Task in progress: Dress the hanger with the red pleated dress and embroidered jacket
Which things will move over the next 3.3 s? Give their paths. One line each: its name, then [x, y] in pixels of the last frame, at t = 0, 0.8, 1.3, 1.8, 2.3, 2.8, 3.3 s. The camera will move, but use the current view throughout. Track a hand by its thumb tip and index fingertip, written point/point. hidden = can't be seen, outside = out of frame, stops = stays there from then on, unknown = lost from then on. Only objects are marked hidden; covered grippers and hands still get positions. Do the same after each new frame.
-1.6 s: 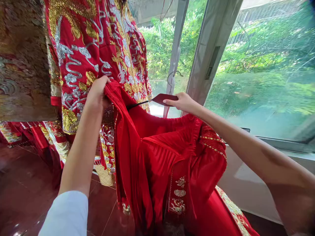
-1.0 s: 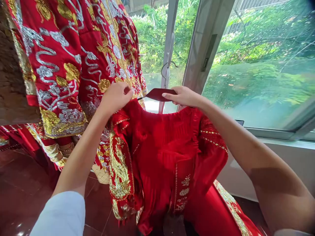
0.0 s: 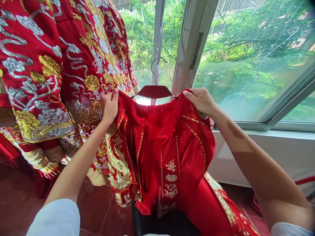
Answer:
red pleated dress: [160, 154] [158, 153] [160, 155] [159, 148] [161, 143] [160, 140] [160, 141]
left hand: [119, 89]/[117, 103] [122, 143]/[121, 148] [143, 143]/[138, 134] [155, 150]/[156, 151] [149, 170]/[149, 174] [149, 172]/[150, 176] [149, 174]/[148, 181]
right hand: [181, 92]/[187, 102] [188, 137]/[199, 121] [159, 138]/[163, 127] [155, 166]/[151, 161] [149, 168]/[148, 171] [150, 171]/[148, 172] [149, 171]/[149, 176]

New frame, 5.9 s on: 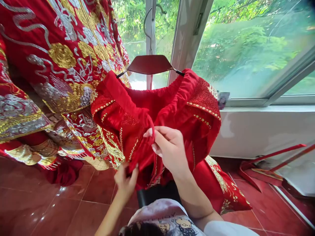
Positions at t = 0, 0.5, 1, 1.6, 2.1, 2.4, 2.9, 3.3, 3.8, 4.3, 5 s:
red pleated dress: [155, 128] [154, 136] [153, 144] [154, 144] [153, 144] [156, 142] [153, 139] [155, 139] [151, 134] [153, 137] [154, 132]
left hand: [135, 163]/[132, 164] [115, 129]/[101, 121] [117, 120]/[117, 126] [111, 97]/[105, 101] [97, 61]/[95, 80] [112, 80]/[112, 82] [114, 92]/[109, 84] [147, 127]/[146, 130] [151, 157]/[152, 163] [146, 154]/[152, 157] [146, 136]/[140, 133]
right hand: [148, 129]/[146, 138] [197, 121]/[221, 108] [183, 117]/[180, 118] [190, 94]/[192, 91] [194, 63]/[195, 79] [186, 80]/[180, 75] [189, 79]/[188, 80] [152, 126]/[151, 128] [144, 141]/[143, 145] [150, 142]/[149, 144] [146, 149]/[148, 154]

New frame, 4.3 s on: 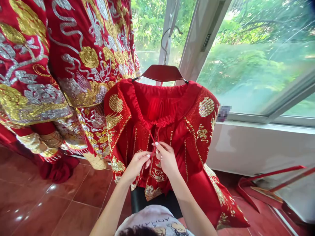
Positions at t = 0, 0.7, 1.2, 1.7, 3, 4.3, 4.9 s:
red pleated dress: [158, 138] [160, 133] [158, 131] [159, 130] [160, 132] [160, 133] [162, 135]
left hand: [150, 153]/[155, 157] [152, 136]/[146, 133] [153, 145]/[157, 147] [133, 147]/[132, 154] unknown
right hand: [155, 142]/[153, 144] [151, 149]/[152, 153] [152, 149]/[152, 155] [156, 147]/[158, 156] [221, 84]/[216, 87] [174, 104]/[170, 109] [183, 94]/[186, 92]

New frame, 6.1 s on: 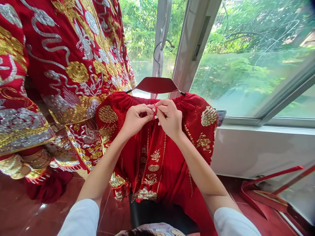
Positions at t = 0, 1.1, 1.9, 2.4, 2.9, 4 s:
red pleated dress: [157, 149] [160, 153] [161, 156] [160, 158] [158, 155] [160, 154]
left hand: [156, 115]/[154, 117] [143, 114]/[141, 115] [150, 112]/[145, 110] [147, 113]/[136, 113] [121, 93]/[114, 98] [114, 100]/[115, 106]
right hand: [156, 109]/[154, 106] [166, 112]/[172, 95] [167, 115]/[164, 105] [177, 116]/[174, 106] [197, 103]/[191, 96] [204, 100]/[201, 109]

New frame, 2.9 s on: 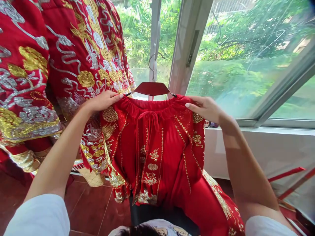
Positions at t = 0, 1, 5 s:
red jacket with gold embroidery: [214, 208] [214, 208] [93, 157]
left hand: [122, 96]/[116, 101] [116, 102]/[117, 107] [87, 139]/[88, 139]
right hand: [186, 104]/[182, 98] [192, 101]/[192, 109] unknown

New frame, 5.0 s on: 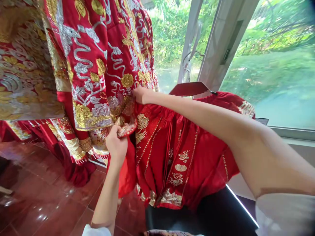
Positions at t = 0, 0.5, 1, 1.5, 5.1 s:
red jacket with gold embroidery: [127, 147] [144, 132] [159, 144] [156, 144] [158, 137]
left hand: [123, 131]/[123, 131] [161, 134]/[160, 131] [159, 116]/[149, 108] [166, 105]/[162, 107] [175, 99]/[161, 99]

